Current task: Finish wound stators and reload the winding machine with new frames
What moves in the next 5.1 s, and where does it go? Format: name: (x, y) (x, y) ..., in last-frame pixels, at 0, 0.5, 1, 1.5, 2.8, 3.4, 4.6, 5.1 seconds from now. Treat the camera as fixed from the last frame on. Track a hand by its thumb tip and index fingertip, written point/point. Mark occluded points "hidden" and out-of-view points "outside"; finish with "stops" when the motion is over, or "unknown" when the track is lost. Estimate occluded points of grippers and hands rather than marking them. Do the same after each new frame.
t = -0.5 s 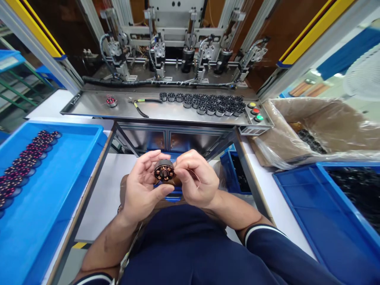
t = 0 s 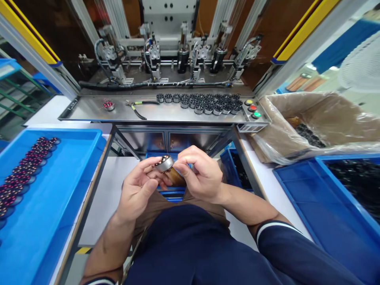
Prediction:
copper-wound stator: (164, 164) (168, 170) (167, 167) (169, 173) (172, 174) (176, 174) (171, 175) (172, 177)
left hand: (156, 180)/(161, 158) (158, 184)/(165, 163) (175, 182)/(160, 164) (173, 181)/(160, 165) (162, 175)/(172, 165) (173, 178)/(174, 168) (178, 182)/(167, 165) (176, 183)/(169, 167)
right hand: (175, 162)/(177, 169) (176, 166)/(178, 172) (178, 161)/(180, 172) (174, 162)/(177, 172) (177, 165)/(179, 170) (183, 186)/(184, 163) (175, 166)/(178, 175) (173, 166)/(176, 174)

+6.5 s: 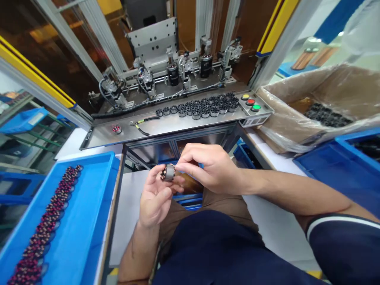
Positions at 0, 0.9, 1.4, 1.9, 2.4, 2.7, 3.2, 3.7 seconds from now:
copper-wound stator: (169, 173) (178, 178) (168, 171) (172, 180) (180, 181) (177, 178) (179, 178) (182, 185)
left hand: (170, 188)/(165, 169) (181, 189)/(172, 170) (173, 182)/(162, 174) (177, 191)/(169, 184) (183, 191)/(176, 171) (184, 188)/(173, 169) (186, 186)/(176, 170) (186, 192)/(182, 177)
right hand: (176, 164)/(180, 172) (183, 167)/(186, 175) (173, 182)/(179, 190) (183, 182)/(169, 186) (183, 189)/(180, 176) (184, 196)/(187, 183) (188, 174)/(193, 178) (188, 163)/(194, 169)

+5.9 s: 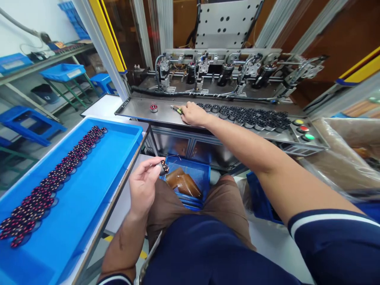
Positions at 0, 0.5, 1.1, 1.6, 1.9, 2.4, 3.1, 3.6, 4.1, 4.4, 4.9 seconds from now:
copper-wound stator: (163, 168) (179, 165) (203, 170) (202, 170) (202, 172) (202, 172) (205, 174) (202, 171) (200, 173) (197, 176) (196, 176)
green and black wire cutters: (181, 112) (213, 165) (222, 192) (223, 191) (222, 193) (220, 192) (219, 189) (226, 183) (234, 199) (230, 197) (227, 196)
left hand: (159, 165)/(159, 160) (185, 171)/(179, 156) (210, 177)/(206, 161) (210, 177)/(204, 162) (205, 172)/(204, 165) (205, 174)/(207, 166) (206, 178)/(212, 169) (204, 179)/(206, 157) (199, 177)/(211, 167) (196, 183)/(195, 165) (194, 183)/(194, 167)
right hand: (181, 113)/(182, 108) (218, 177)/(206, 160) (219, 207)/(216, 179) (219, 198)/(215, 177) (218, 201)/(214, 177) (219, 198)/(213, 177) (216, 196)/(214, 173) (225, 191)/(217, 170) (241, 219)/(218, 185) (237, 219)/(215, 184) (232, 212)/(211, 186)

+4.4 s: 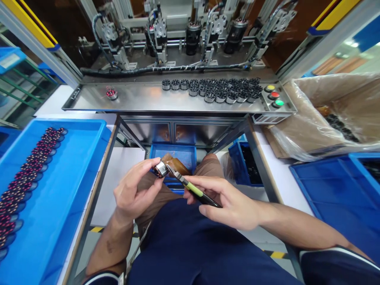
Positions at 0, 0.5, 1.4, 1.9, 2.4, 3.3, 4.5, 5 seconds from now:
copper-wound stator: (160, 169) (161, 170) (131, 167) (133, 163) (140, 163) (29, 216) hidden hidden
green and black wire cutters: (192, 188) (189, 187) (198, 167) (198, 175) (177, 139) (152, 97) hidden (145, 94)
left hand: (161, 176)/(150, 161) (160, 178)/(150, 163) (121, 172)/(129, 143) (120, 168)/(132, 144) (137, 174)/(131, 154) (69, 197)/(58, 195) (111, 88)/(110, 86) (117, 91)/(96, 70)
right hand: (200, 208)/(176, 177) (194, 203)/(173, 179) (195, 181)/(188, 161) (194, 187)/(188, 169) unknown

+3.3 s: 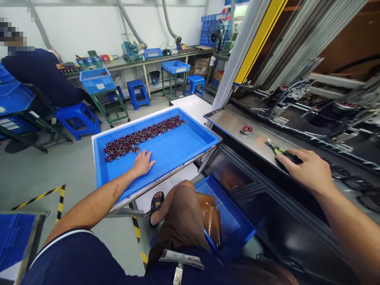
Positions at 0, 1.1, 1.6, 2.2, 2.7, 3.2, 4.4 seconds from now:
red-wound stator: (246, 130) (246, 130) (275, 132) (359, 268) outside (335, 262) (323, 271)
green and black wire cutters: (282, 154) hidden (294, 153) (293, 157) stops
left hand: (154, 159)/(151, 152) (258, 125)/(255, 122) (284, 140)/(277, 114) (352, 284)/outside outside (333, 282)/(373, 241) outside/(363, 267)

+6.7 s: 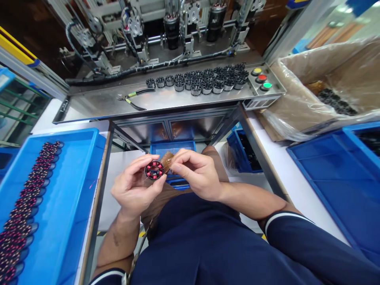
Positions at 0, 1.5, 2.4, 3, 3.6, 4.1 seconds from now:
red-wound stator: (154, 170) (156, 177) (158, 174) (160, 164) (159, 164) (162, 163)
left hand: (167, 172)/(152, 158) (167, 186)/(160, 162) (176, 177)/(154, 162) (153, 172)/(157, 157) (138, 177)/(138, 154) (163, 178)/(158, 160)
right hand: (169, 167)/(173, 171) (168, 193)/(161, 178) (175, 173)/(171, 176) (170, 161)/(171, 167) (166, 156)/(170, 164) (173, 159)/(176, 167)

